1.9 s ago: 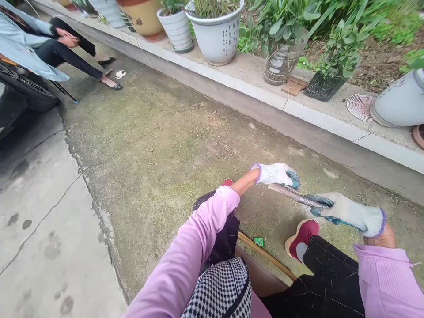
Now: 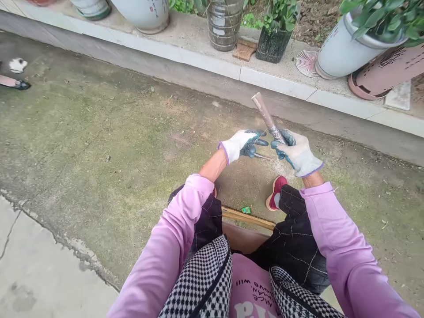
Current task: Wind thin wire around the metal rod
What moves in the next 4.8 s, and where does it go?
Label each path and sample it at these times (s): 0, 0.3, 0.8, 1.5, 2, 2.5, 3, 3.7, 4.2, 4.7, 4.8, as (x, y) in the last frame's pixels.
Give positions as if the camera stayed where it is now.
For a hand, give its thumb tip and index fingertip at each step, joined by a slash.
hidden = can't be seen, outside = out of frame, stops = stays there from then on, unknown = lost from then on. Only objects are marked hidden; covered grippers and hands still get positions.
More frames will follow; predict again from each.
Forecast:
wire-wrapped metal rod: (276, 133) (273, 128) (278, 126) (278, 125) (289, 119) (286, 120) (282, 122) (276, 128) (275, 129) (284, 126) (281, 128)
thin silver wire: hidden (263, 129) (267, 130) (269, 130) (274, 126) (272, 126) (270, 127) (266, 130) (265, 131) hidden hidden
left hand: (260, 135)/(267, 135) (260, 130)/(257, 133) (266, 132)/(262, 138) (266, 144)/(264, 143) (271, 146)/(264, 143) (268, 127)/(270, 138) (265, 139)/(264, 142) (262, 138)/(263, 139) (264, 140)/(263, 140) (258, 142)/(259, 145) (257, 143)/(256, 148)
right hand: (272, 144)/(274, 139) (268, 142)/(271, 136) (273, 142)/(273, 134) (273, 142)/(274, 135) (281, 138)/(279, 125) (278, 138)/(276, 127) (276, 139)/(275, 129) (276, 140)/(275, 130) (276, 140)/(274, 130) (285, 138)/(286, 128) (285, 141)/(285, 133)

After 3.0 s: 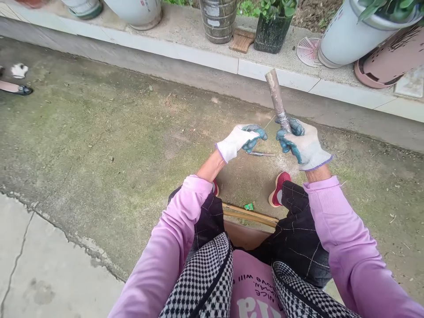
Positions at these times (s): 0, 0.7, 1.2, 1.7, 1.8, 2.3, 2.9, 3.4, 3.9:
wire-wrapped metal rod: (282, 117) (276, 122) (275, 124) (285, 120) (281, 122) (290, 123) (271, 158) (281, 123) (271, 157)
left hand: (264, 135)/(263, 138) (262, 134)/(262, 135) (264, 137)/(263, 136) (258, 138)/(258, 141) (256, 139)/(256, 145) (258, 118)/(258, 134) (253, 144)/(252, 147) (261, 146)/(262, 146) (248, 145)/(244, 147)
right hand: (276, 134)/(275, 125) (277, 135)/(275, 125) (276, 136)/(274, 125) (286, 132)/(287, 122) (286, 136)/(286, 128) (286, 134)/(287, 127) (281, 164)/(280, 164) (278, 142)/(273, 132) (279, 163)/(277, 162)

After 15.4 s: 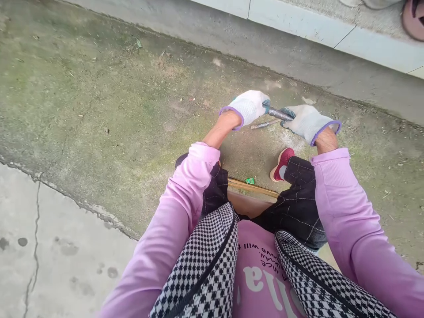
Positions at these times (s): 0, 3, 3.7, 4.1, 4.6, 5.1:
wire-wrapped metal rod: (277, 113) (267, 209) (235, 207) (238, 209) (242, 212) (240, 188)
left hand: (263, 110)/(263, 116) (257, 193)/(263, 192) (236, 197)/(231, 204) unknown
right hand: (285, 124)/(282, 124) (280, 209)/(273, 206) (247, 216)/(237, 203) (237, 187)/(228, 186) (249, 182)/(242, 182) (249, 179)/(244, 180)

